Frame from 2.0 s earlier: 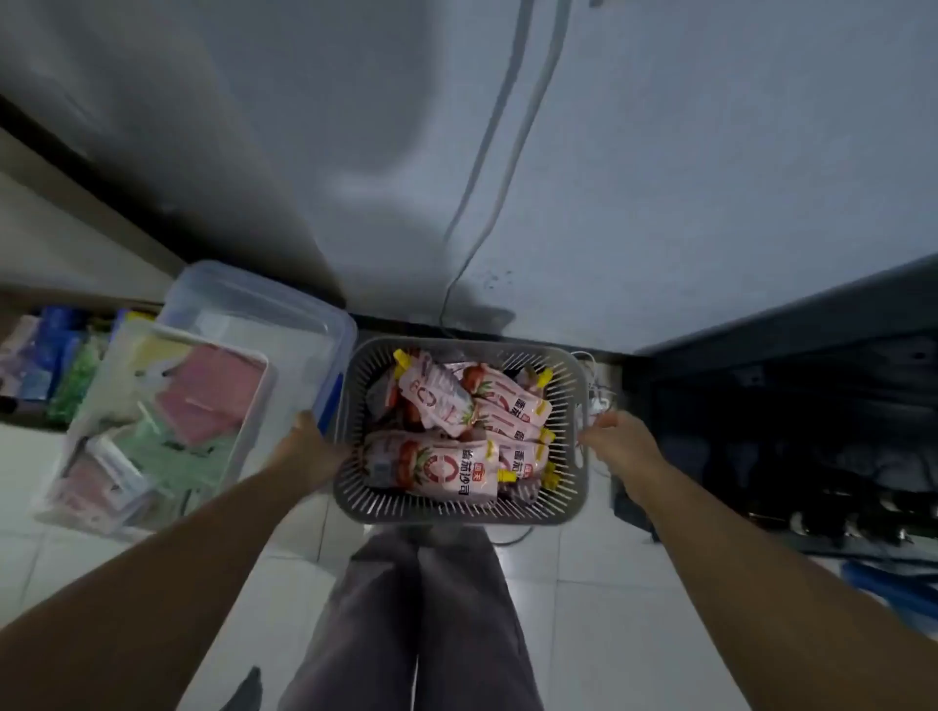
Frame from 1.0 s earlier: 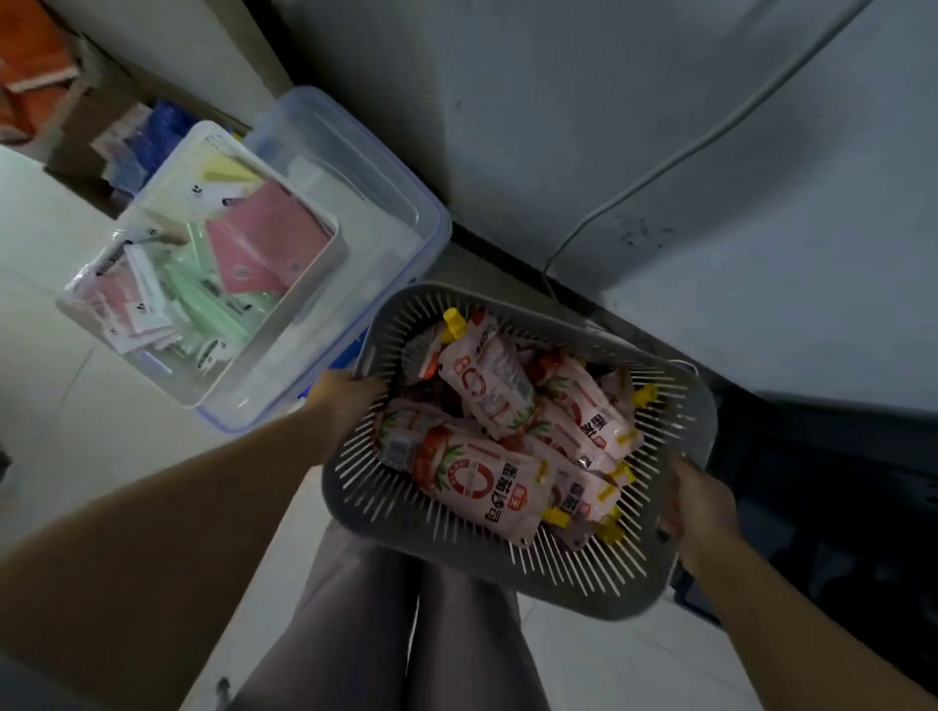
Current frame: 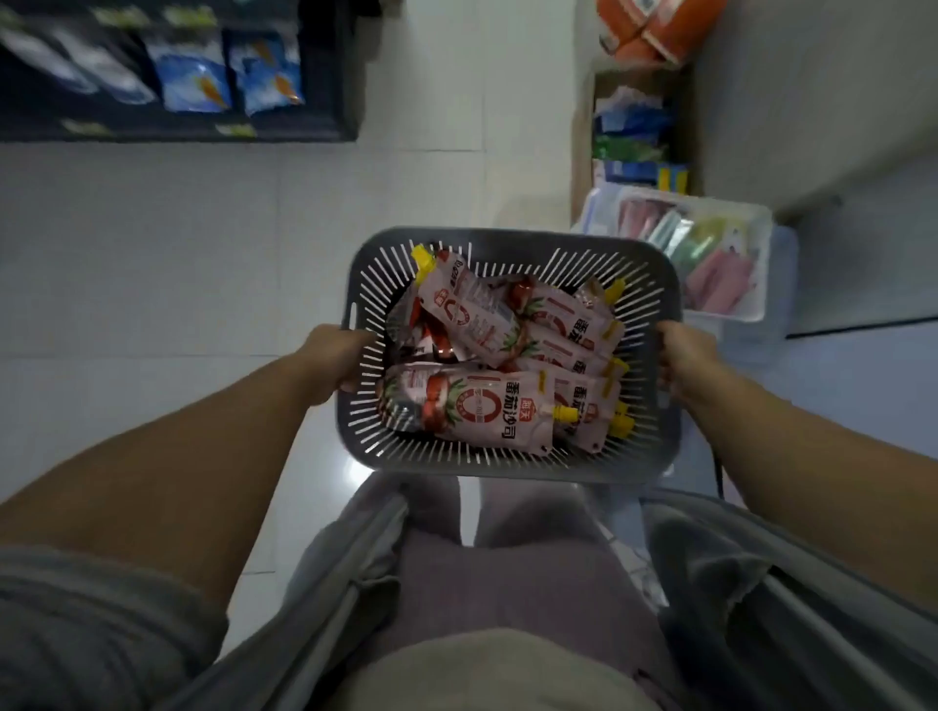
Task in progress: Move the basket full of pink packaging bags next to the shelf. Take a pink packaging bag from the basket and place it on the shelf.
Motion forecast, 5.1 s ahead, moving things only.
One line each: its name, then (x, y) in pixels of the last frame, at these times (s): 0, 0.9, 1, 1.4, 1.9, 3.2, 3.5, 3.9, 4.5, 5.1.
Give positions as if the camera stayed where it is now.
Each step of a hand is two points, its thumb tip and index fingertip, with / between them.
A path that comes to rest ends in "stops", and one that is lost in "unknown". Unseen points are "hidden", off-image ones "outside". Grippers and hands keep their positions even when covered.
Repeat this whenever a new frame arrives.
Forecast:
gray slotted plastic basket: (510, 356) outside outside outside outside outside outside stops
pink ketchup pouch with yellow cap: (490, 406) (490, 406) (490, 406) (490, 406) (490, 406) (490, 406) (490, 406) (490, 406) outside outside
pink ketchup pouch with yellow cap: (469, 309) (469, 309) (469, 309) (469, 309) (469, 309) (469, 309) (469, 309) (469, 309) outside outside
left hand: (373, 341)/(371, 349) outside outside outside outside outside outside outside outside outside
right hand: (651, 331)/(650, 338) (21, 2)/(12, 2) outside outside outside outside outside outside outside outside

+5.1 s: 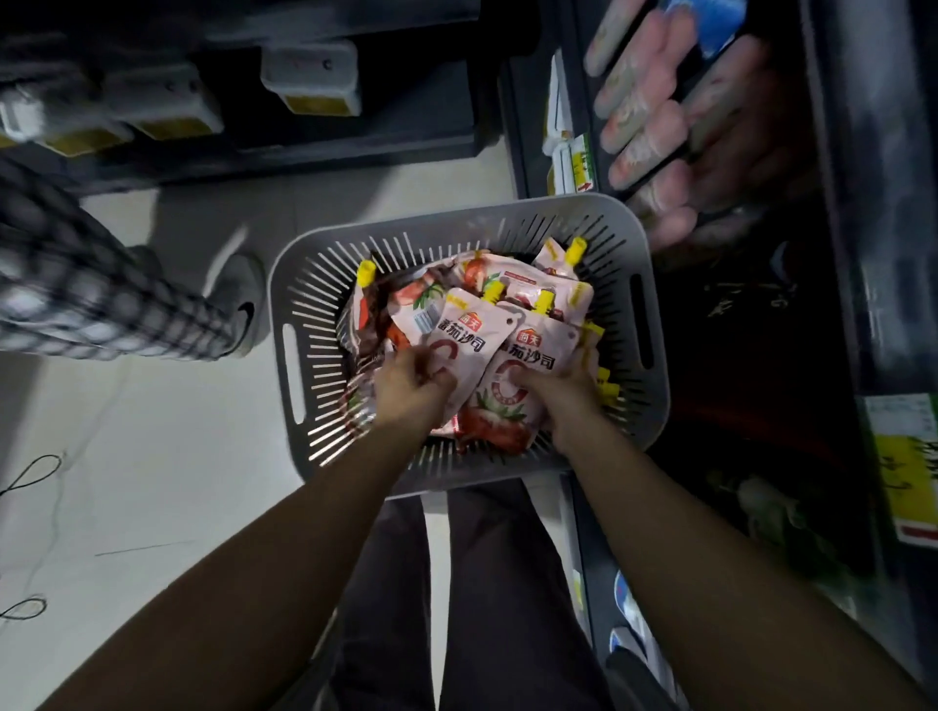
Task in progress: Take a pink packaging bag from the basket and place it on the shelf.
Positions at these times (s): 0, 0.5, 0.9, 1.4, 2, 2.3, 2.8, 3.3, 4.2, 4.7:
pink ketchup pouch with yellow cap: (516, 378) (540, 372) (530, 318) hidden hidden hidden hidden hidden hidden hidden
left hand: (459, 367)/(439, 357) (455, 410)/(453, 384) (452, 418)/(462, 385) unknown
right hand: (505, 370)/(544, 342) (520, 382)/(535, 356) (512, 311)/(509, 294) unknown

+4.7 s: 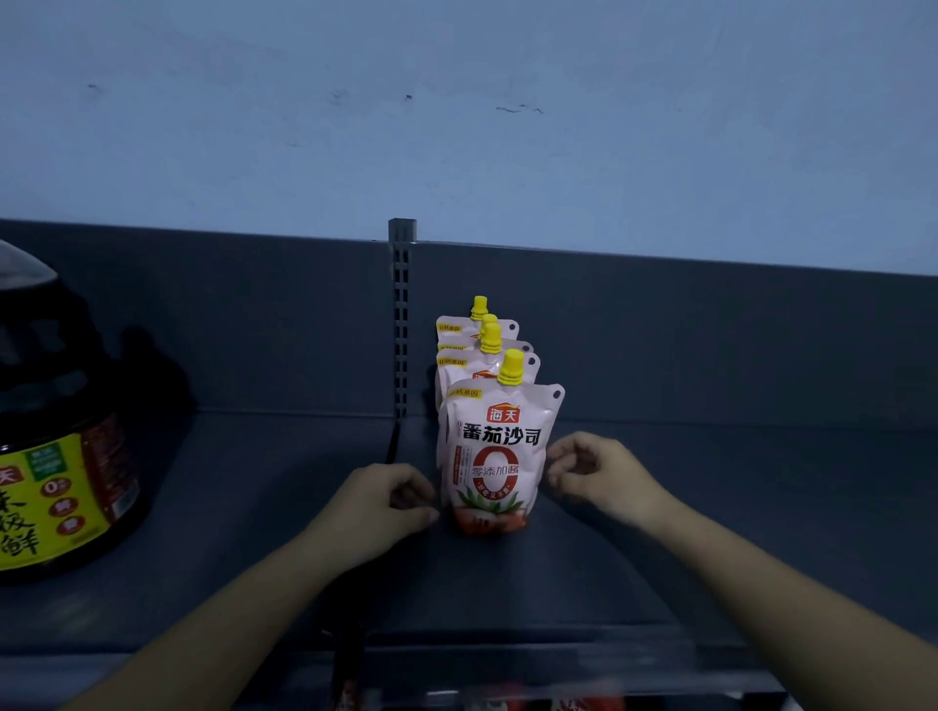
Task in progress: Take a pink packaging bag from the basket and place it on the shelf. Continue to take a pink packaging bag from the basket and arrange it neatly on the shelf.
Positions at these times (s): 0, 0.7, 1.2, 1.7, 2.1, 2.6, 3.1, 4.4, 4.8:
left hand: (437, 514)/(438, 501) (461, 537)/(431, 462) outside unknown
right hand: (557, 482)/(549, 467) (527, 516)/(541, 482) outside outside outside outside outside outside outside

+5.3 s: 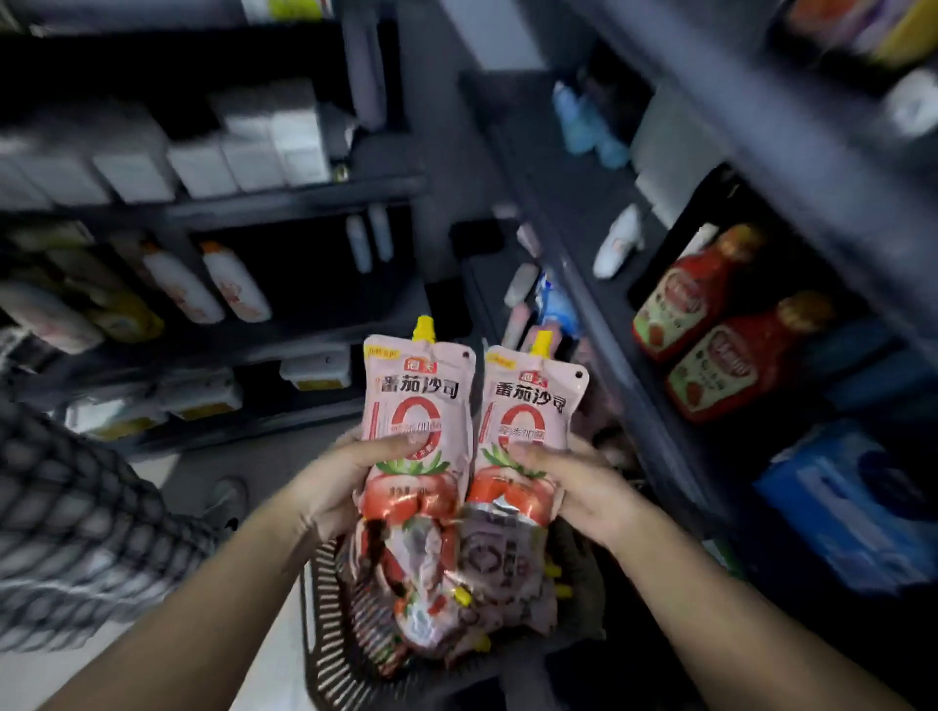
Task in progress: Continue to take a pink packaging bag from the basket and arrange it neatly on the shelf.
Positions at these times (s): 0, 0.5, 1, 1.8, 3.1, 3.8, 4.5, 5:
pink ketchup pouch with yellow cap: (415, 428) (440, 245) hidden hidden hidden hidden hidden hidden
pink ketchup pouch with yellow cap: (523, 432) (855, 372) hidden hidden hidden hidden hidden hidden
left hand: (438, 465)/(446, 443) (495, 414)/(558, 272) unknown
right hand: (507, 459)/(500, 433) (721, 415)/(743, 326) unknown

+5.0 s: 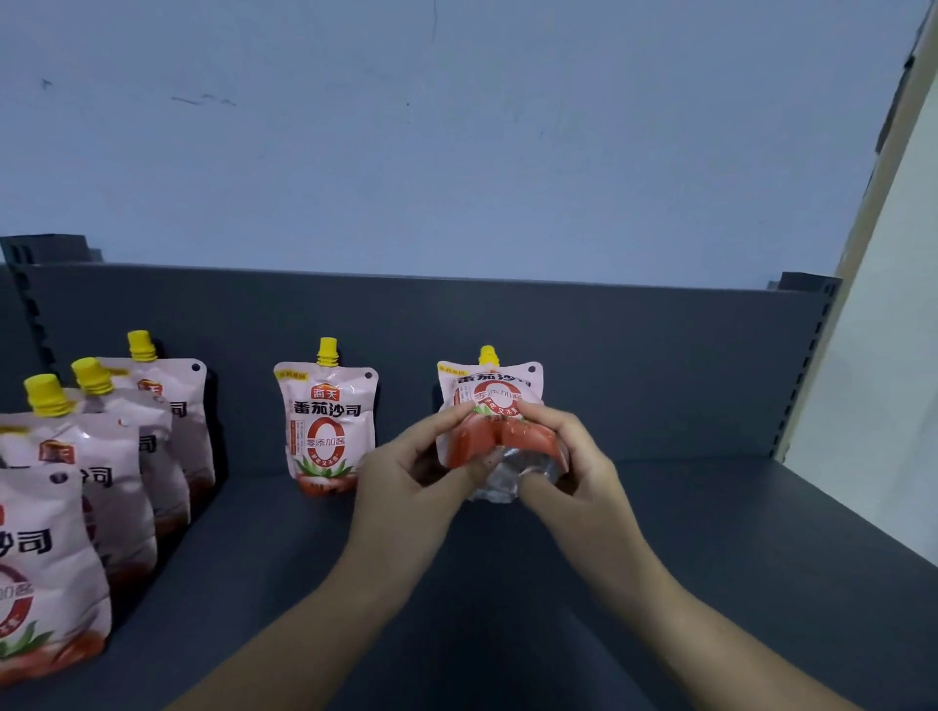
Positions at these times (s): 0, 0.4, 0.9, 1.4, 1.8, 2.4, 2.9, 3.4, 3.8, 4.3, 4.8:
pink ketchup pouch with yellow cap: (495, 422) (482, 415) (494, 402) (500, 418) (497, 416) (476, 424) (500, 426) (488, 418) (491, 422) (491, 422) hidden
left hand: (497, 457)/(489, 401) (454, 463)/(467, 409) (476, 463)/(482, 396) (473, 412)/(434, 369) (488, 426)/(440, 378) (495, 423)/(507, 422) (500, 450)/(487, 424) (468, 462)/(457, 439) (446, 488)/(428, 451) outside/(118, 691) unknown
right hand: (512, 482)/(507, 412) (531, 462)/(511, 411) (561, 465)/(541, 399) (547, 457)/(527, 414) (513, 439)/(505, 420) (500, 472)/(490, 458) (499, 485)/(507, 447) (483, 467)/(497, 437) (505, 479)/(519, 436) (176, 614)/(160, 561) unknown

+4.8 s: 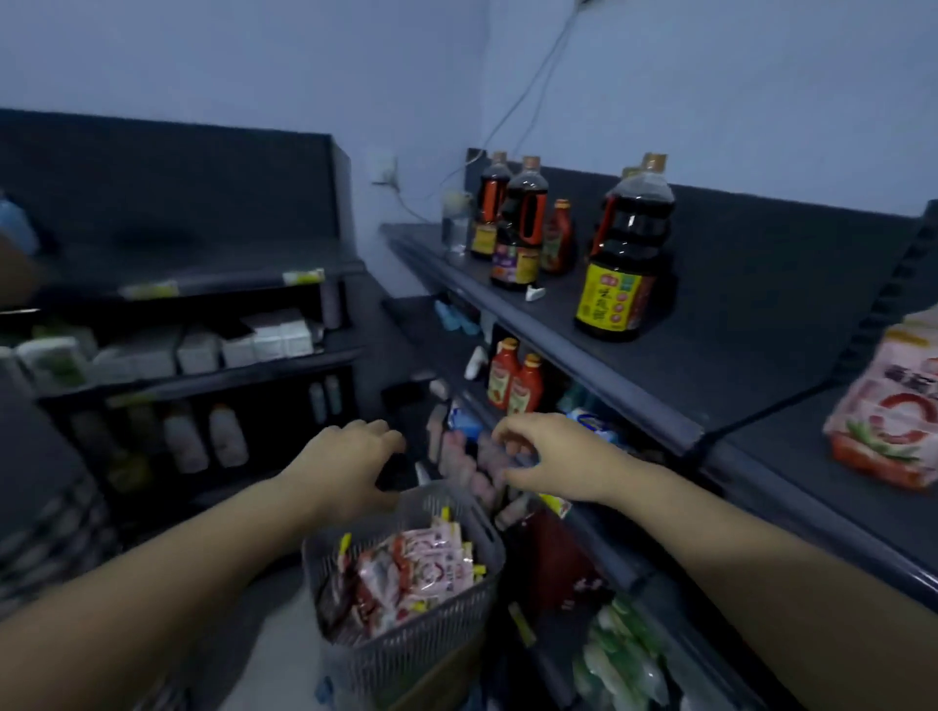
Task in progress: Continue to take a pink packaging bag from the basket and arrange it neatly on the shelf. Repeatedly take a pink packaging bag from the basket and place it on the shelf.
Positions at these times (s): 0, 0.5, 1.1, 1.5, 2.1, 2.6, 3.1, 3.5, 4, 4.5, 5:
pink ketchup pouch with yellow cap: (340, 589) (340, 589) (340, 589) (340, 584) (386, 559) (406, 582) (404, 593) (402, 594) (386, 498) (375, 341) (449, 330)
pink ketchup pouch with yellow cap: (437, 572) (437, 572) (437, 572) (437, 572) (436, 583) (439, 543) (440, 541) (441, 567) (437, 466) (441, 339) (524, 362)
left hand: (409, 486)/(412, 435) (317, 514)/(314, 501) (350, 559)/(335, 552) (356, 554)/(343, 582) (379, 532)/(385, 537) (399, 560)/(401, 562) (402, 575)/(401, 577) (411, 581)/(406, 586) (396, 485)/(400, 490) (391, 341)/(393, 344) (450, 345)/(479, 337)
right hand: (501, 469)/(494, 441) (409, 493)/(403, 479) (436, 531)/(437, 531) (451, 564)/(456, 550) (450, 575)/(459, 564) (441, 525)/(443, 526) (444, 511)/(439, 519) (433, 578)/(439, 571) (434, 473)/(428, 473) (426, 360)/(428, 348) (512, 355)/(516, 351)

